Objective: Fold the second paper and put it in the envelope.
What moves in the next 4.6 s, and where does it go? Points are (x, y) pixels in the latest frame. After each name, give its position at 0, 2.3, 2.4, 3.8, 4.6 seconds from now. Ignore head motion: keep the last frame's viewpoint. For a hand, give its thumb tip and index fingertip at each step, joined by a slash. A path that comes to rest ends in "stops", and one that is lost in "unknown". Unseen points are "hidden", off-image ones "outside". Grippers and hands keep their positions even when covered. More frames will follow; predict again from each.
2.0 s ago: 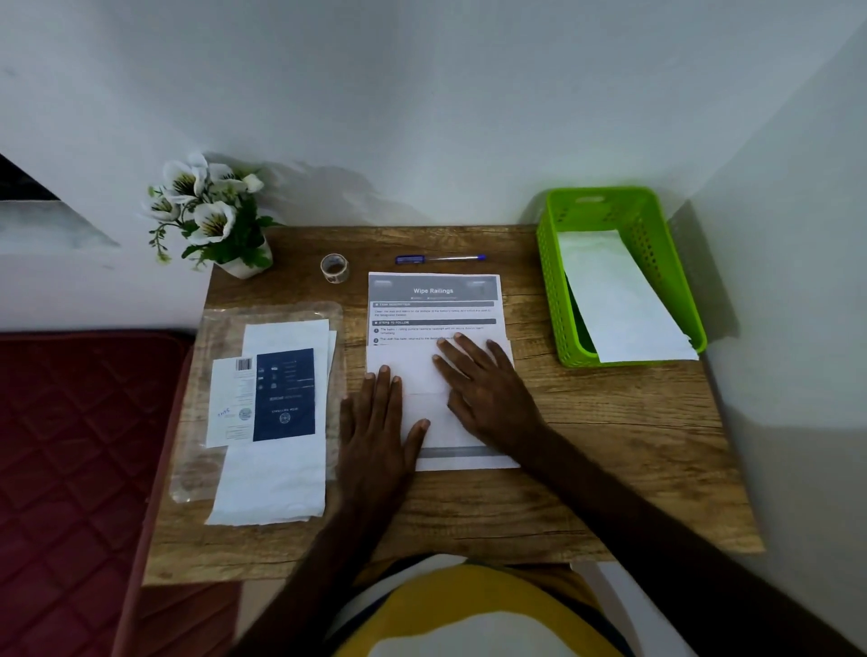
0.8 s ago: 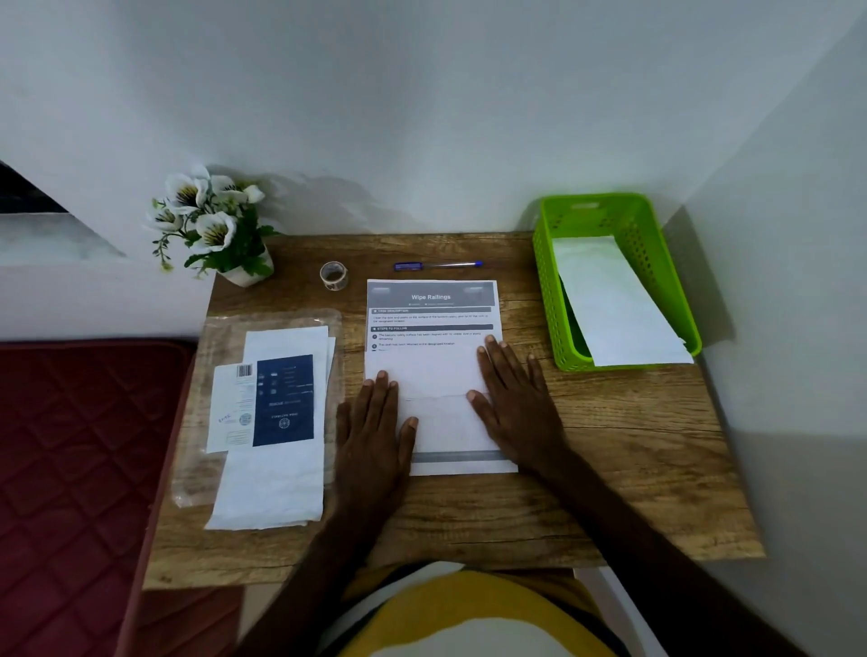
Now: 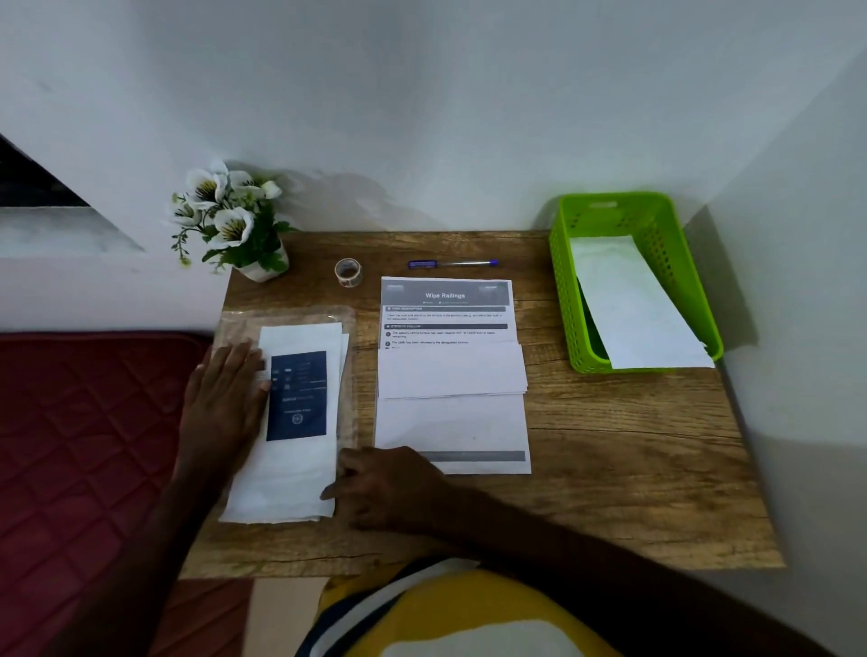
white envelope: (291, 423) (317, 403) (349, 374) (343, 372) (341, 369)
right hand: (345, 510)/(332, 483) (431, 325)/(423, 334) (467, 307)/(457, 312) (458, 389)/(465, 372) (488, 357)/(523, 358)

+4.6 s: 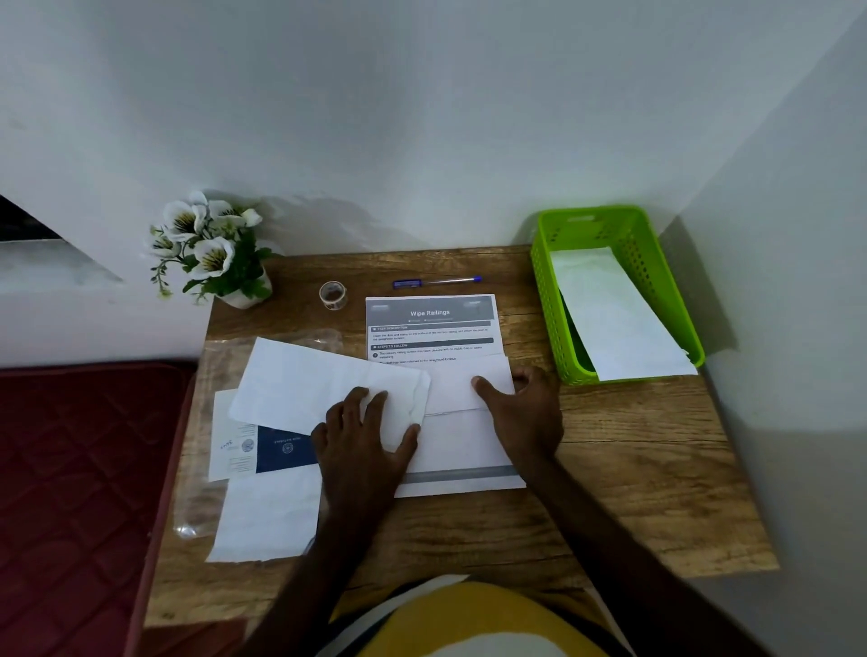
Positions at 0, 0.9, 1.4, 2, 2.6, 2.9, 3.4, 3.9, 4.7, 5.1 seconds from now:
folded white paper: (447, 386) (462, 375) (487, 405) (495, 406) (477, 410) (468, 404) (455, 393) (458, 390) (424, 393) (417, 394)
left hand: (416, 427)/(379, 398) (403, 421)/(384, 406) (398, 424)/(381, 413) (405, 431)/(346, 391) (403, 439)/(343, 388) (404, 440)/(344, 387) (403, 441)/(344, 386) (404, 438)/(342, 386) (406, 437)/(344, 379) (408, 436)/(347, 378)
right hand: (477, 375)/(512, 374) (506, 368)/(513, 374) (515, 408)/(529, 399) (547, 404)/(549, 414) (526, 394)/(525, 397) (516, 387)/(516, 391) (514, 376)/(511, 359) (507, 385)/(512, 376) (491, 397)/(491, 394) (474, 396)/(466, 397)

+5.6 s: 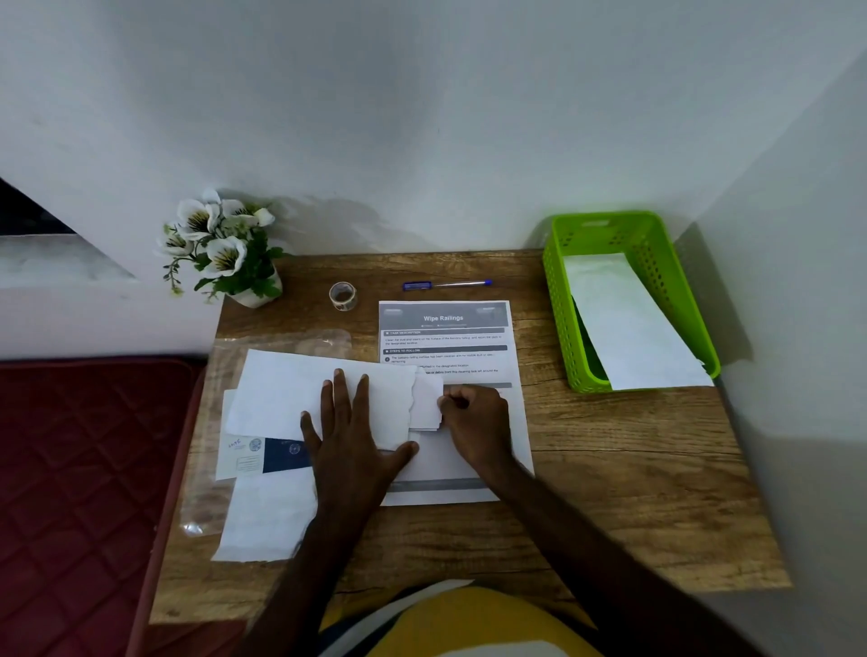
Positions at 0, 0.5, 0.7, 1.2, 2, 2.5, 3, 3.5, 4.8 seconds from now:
left hand: (419, 436)/(359, 373) (417, 437)/(359, 375) (417, 437)/(359, 375) (417, 435)/(360, 375) (404, 441)/(392, 402) (402, 452)/(407, 422) (410, 463)/(409, 430) (413, 469)/(409, 435) (409, 361)/(408, 363)
right hand: (443, 395)/(440, 394) (422, 392)/(423, 390) (418, 397)/(419, 394) (413, 397)/(414, 391) (427, 414)/(416, 391) (412, 418)/(406, 391) (407, 411)/(410, 366) (402, 407)/(413, 356) (413, 386)/(417, 374)

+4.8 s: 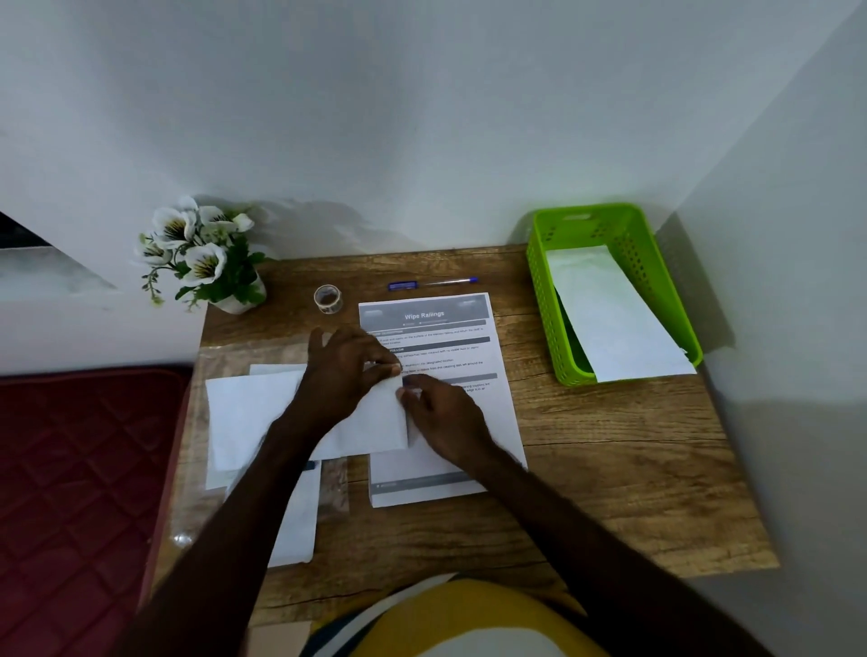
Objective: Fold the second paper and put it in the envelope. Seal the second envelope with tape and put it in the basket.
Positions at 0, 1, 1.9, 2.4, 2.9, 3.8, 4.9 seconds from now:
white envelope: (309, 416) (430, 402) (439, 419) stops
small clear tape roll: (328, 298) (328, 298) (328, 298) (328, 298) (328, 298) (328, 298) (400, 338)
left hand: (396, 362)/(395, 363) (390, 308)/(390, 311) (391, 329)/(381, 333) (391, 331)/(378, 337) (388, 331)/(370, 331) (374, 322)/(365, 328) (388, 342)/(393, 335)
right hand: (401, 386)/(405, 374) (467, 305)/(464, 325) (408, 369)/(416, 334) (443, 360)/(456, 327) (437, 360)/(447, 326) (450, 363)/(457, 328) (440, 346)/(445, 320)

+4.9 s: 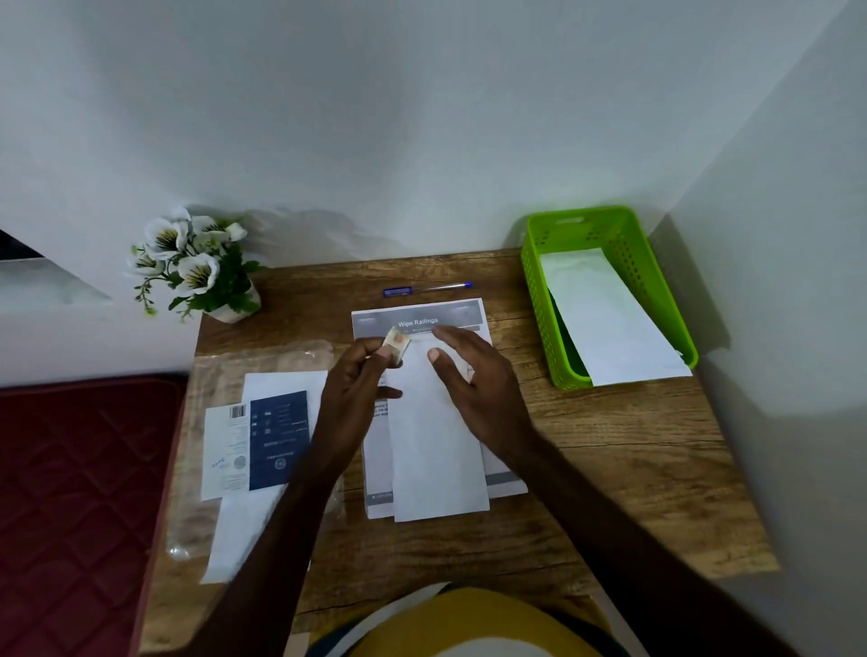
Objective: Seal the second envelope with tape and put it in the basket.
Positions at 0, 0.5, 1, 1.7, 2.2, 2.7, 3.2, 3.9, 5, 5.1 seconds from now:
small clear tape roll: (394, 345) (420, 376) (416, 387) (415, 396) (408, 402) (409, 404) (402, 393) (405, 396) (403, 413) (402, 412)
left hand: (382, 350)/(388, 342) (402, 383)/(413, 377) (407, 389)/(411, 388) (413, 397)/(412, 393) (416, 399)/(400, 374) (404, 392)/(403, 375) (403, 384)/(383, 365) (413, 393)/(386, 367) (391, 405)/(416, 402) (390, 402)/(415, 398)
right hand: (435, 353)/(439, 326) (422, 388)/(432, 362) (430, 390)/(434, 374) (432, 391)/(434, 392) (425, 395)/(430, 405) (432, 397)/(421, 406) (429, 397)/(422, 401) (423, 397)/(422, 401) (426, 414)/(414, 414) (427, 413)/(415, 411)

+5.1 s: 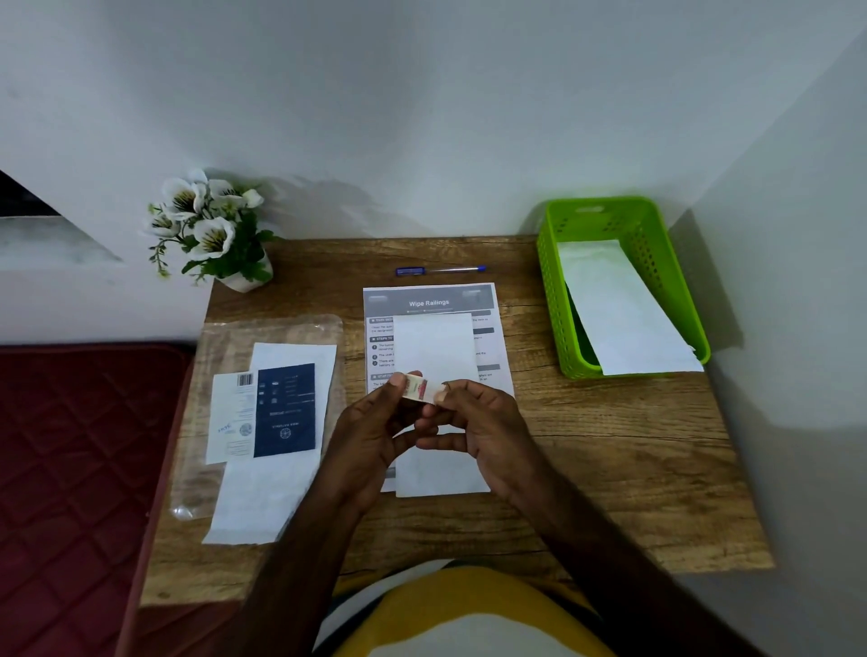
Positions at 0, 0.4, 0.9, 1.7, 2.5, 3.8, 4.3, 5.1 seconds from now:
small clear tape roll: (412, 387) (411, 387) (412, 386) (413, 384) (419, 354) (339, 288) stops
piece of clear tape: hidden (437, 392) (440, 395) (445, 394) (447, 364) (467, 389) (466, 387) (467, 374)
left hand: (401, 375)/(425, 374) (398, 373)/(422, 369) (399, 376)/(427, 376) (398, 370)/(422, 364) (404, 343)/(411, 329) (348, 291)/(344, 295) (340, 295)/(335, 271) (456, 391)/(444, 373)
right hand: (436, 390)/(423, 388) (440, 394)/(424, 392) (445, 394)/(431, 398) (453, 390)/(438, 396) (451, 360)/(444, 363) (464, 386)/(456, 393) stops

